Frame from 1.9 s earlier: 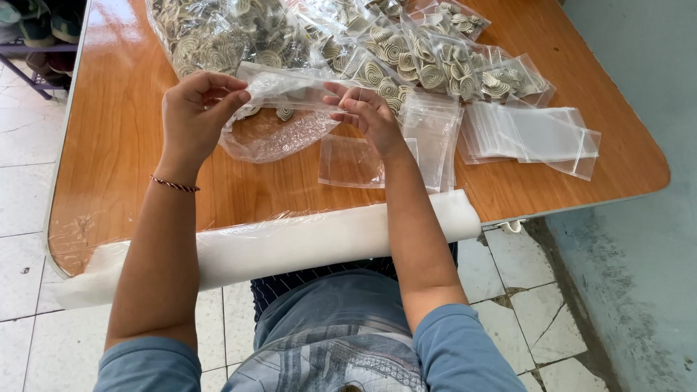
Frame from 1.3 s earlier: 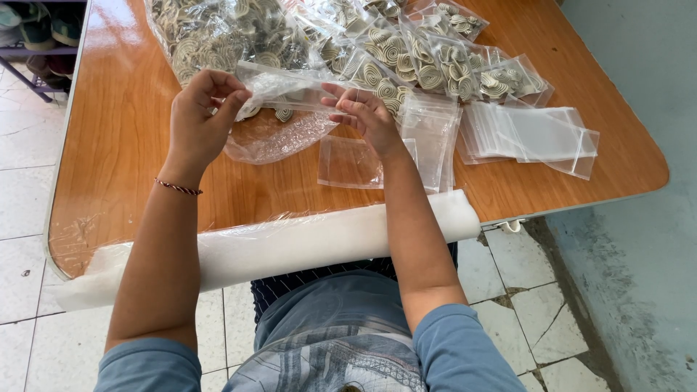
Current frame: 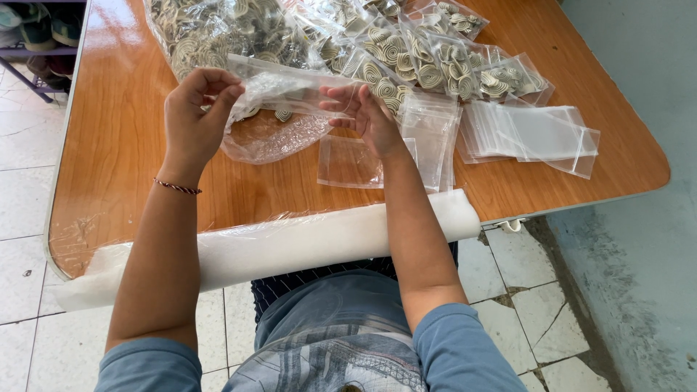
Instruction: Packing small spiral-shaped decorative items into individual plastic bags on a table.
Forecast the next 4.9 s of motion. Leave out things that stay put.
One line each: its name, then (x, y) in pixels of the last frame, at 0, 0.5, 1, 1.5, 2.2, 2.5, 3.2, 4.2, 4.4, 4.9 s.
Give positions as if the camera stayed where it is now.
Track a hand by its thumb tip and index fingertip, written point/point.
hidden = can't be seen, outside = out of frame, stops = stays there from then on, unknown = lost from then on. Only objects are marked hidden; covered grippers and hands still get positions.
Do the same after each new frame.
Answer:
left hand: (240, 87)/(235, 86) (246, 91)/(233, 93) (230, 90)/(233, 83) (234, 101)/(230, 92) (236, 99)/(227, 86) (231, 92)/(227, 86) (250, 95)/(232, 87) (251, 96)/(239, 95) (247, 93)/(234, 94) (241, 92)/(228, 87)
right hand: (363, 87)/(331, 96) (359, 90)/(332, 101) (350, 95)/(333, 101) (344, 99)/(331, 105) stops

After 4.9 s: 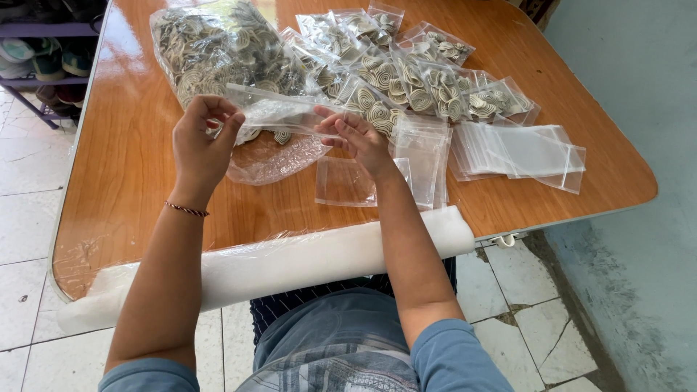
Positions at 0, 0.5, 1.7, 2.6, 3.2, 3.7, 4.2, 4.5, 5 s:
left hand: (241, 116)/(229, 112) (242, 113)/(233, 113) (237, 113)/(231, 102) (225, 107)/(232, 108) (230, 118)/(228, 113) (222, 108)/(210, 106) (242, 111)/(223, 109) (232, 106)/(219, 109) (225, 114)/(215, 115)
right hand: (338, 120)/(323, 124) (339, 118)/(325, 123) (341, 117)/(328, 122) (354, 114)/(332, 124) (348, 116)/(333, 129) (345, 118)/(331, 129) (335, 122)/(329, 121) (342, 120)/(325, 130) (335, 125)/(325, 102)

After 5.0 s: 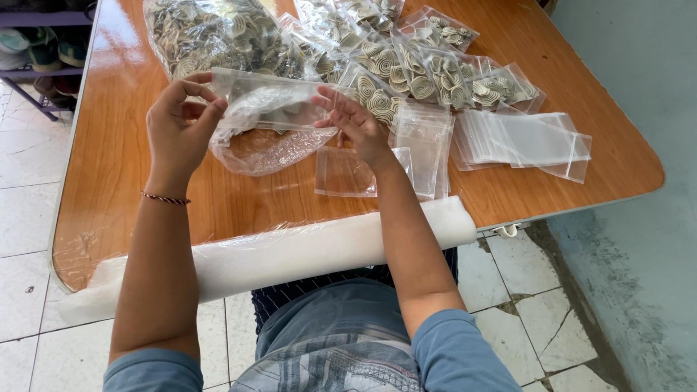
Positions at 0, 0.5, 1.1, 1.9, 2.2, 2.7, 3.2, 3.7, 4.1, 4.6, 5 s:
clear zip plastic bag: (268, 101) (269, 106) (273, 125) (259, 156) (227, 169) (215, 169) (215, 172) (214, 174) (214, 169) (220, 172) (222, 169)
left hand: (220, 102)/(210, 103) (223, 105)/(216, 107) (219, 99)/(218, 118) (270, 197)/(257, 132) (283, 200)/(268, 135) (280, 186)/(257, 137) (280, 185)/(256, 135) (278, 187)/(258, 137) (277, 179)/(254, 126) (284, 186)/(262, 136) (284, 179)/(264, 127)
right hand: (334, 113)/(323, 89) (338, 110)/(322, 107) (334, 117)/(314, 120) (283, 157)/(269, 146) (262, 176)/(253, 167) (270, 152)/(261, 152) (282, 154)/(275, 141) (280, 149)/(269, 117) (284, 146)/(286, 139) (282, 153)/(279, 149) (290, 148)/(284, 134)

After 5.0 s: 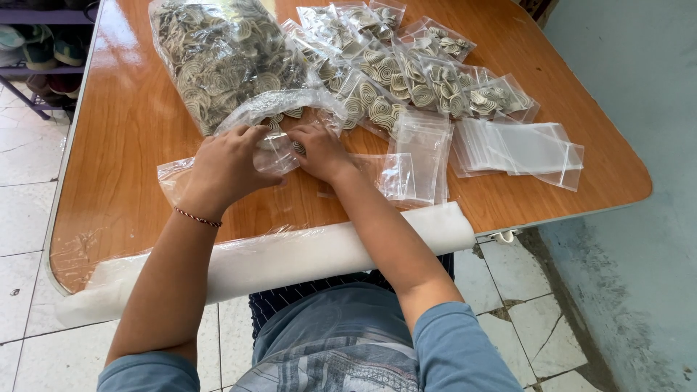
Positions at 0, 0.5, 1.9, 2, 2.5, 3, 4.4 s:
clear zip plastic bag: (227, 171) (231, 169) (244, 169) (245, 171) (242, 170) (241, 170) (239, 149)
striped spiral piece: (297, 147) (303, 141) hidden hidden hidden hidden (206, 176)
left hand: (287, 182)/(268, 130) (289, 181)/(267, 132) (295, 178)/(270, 129) (295, 177)/(269, 130) (296, 179)/(269, 133) (296, 177)/(270, 135) (287, 169)/(271, 101)
right hand: (292, 152)/(286, 138) (310, 146)/(297, 132) (293, 122)/(287, 119) (292, 132)/(286, 122) (288, 129)/(299, 113) (286, 130)/(284, 114) (299, 130)/(302, 123)

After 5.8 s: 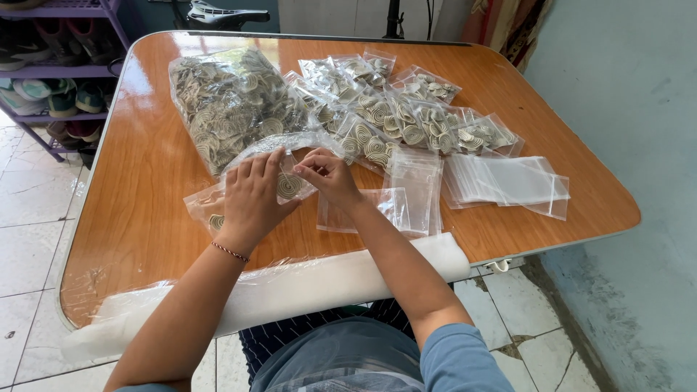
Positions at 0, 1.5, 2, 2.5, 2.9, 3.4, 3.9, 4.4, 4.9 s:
clear zip plastic bag: (247, 196) (249, 187) (256, 187) (245, 185) (238, 181) (228, 181) (230, 185) (238, 191) (241, 192)
striped spiral piece: (217, 223) (257, 217) (237, 211) (218, 205) (205, 201) (199, 197) (201, 202) (207, 208) (209, 212)
striped spiral piece: hidden hidden hidden hidden (296, 161) (308, 156) (292, 167) (285, 176) (286, 176)
left hand: (295, 207)/(281, 149) (282, 174)/(236, 120) (295, 179)/(249, 124) (294, 183)/(257, 127) (289, 185)/(261, 128) (277, 196)/(265, 135) (279, 198)/(265, 134) (285, 202)/(272, 141) (289, 201)/(271, 140)
right hand: (296, 169)/(296, 170) (283, 190)/(271, 184) (280, 193)/(286, 181) (290, 187)/(296, 186) (298, 164)/(296, 157) (316, 153)/(307, 153) (294, 169)/(295, 165) (293, 170)/(285, 175) (296, 167)/(293, 169)

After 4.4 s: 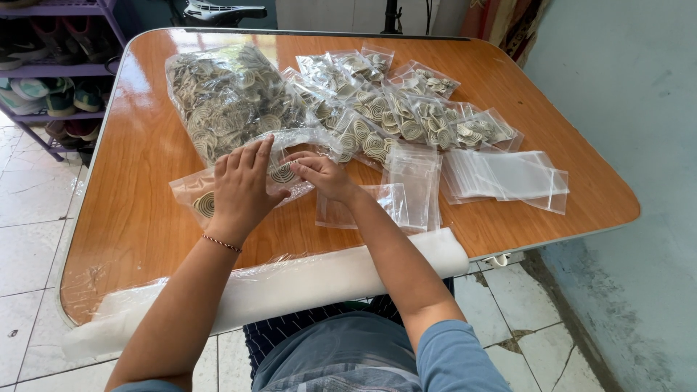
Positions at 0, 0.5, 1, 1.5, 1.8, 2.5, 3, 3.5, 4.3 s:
clear zip plastic bag: (236, 187) (239, 188) (249, 184) (227, 176) (226, 161) (244, 124) (264, 117) (275, 121) (281, 135)
striped spiral piece: (205, 205) (208, 209) (226, 213) (248, 218) (256, 202) (274, 153) (277, 156) stops
striped spiral piece: (283, 172) (284, 172) (265, 177) (240, 185) (247, 188) (265, 145) (268, 150) (271, 151) (269, 156)
left hand: (284, 199)/(270, 137) (288, 197)/(269, 136) (291, 188)/(262, 129) (193, 146)/(223, 110) (178, 143)/(213, 101) (285, 166)/(274, 154) (285, 163)/(276, 159) (285, 167)/(276, 161) (279, 161)/(274, 158)
right hand: (291, 166)/(284, 172) (294, 163)/(291, 166) (308, 145)/(293, 150) (278, 196)/(263, 184) (276, 205)/(270, 204) (293, 161)/(293, 154) (293, 161)/(293, 159) (291, 160)/(289, 159) (290, 167)/(288, 158)

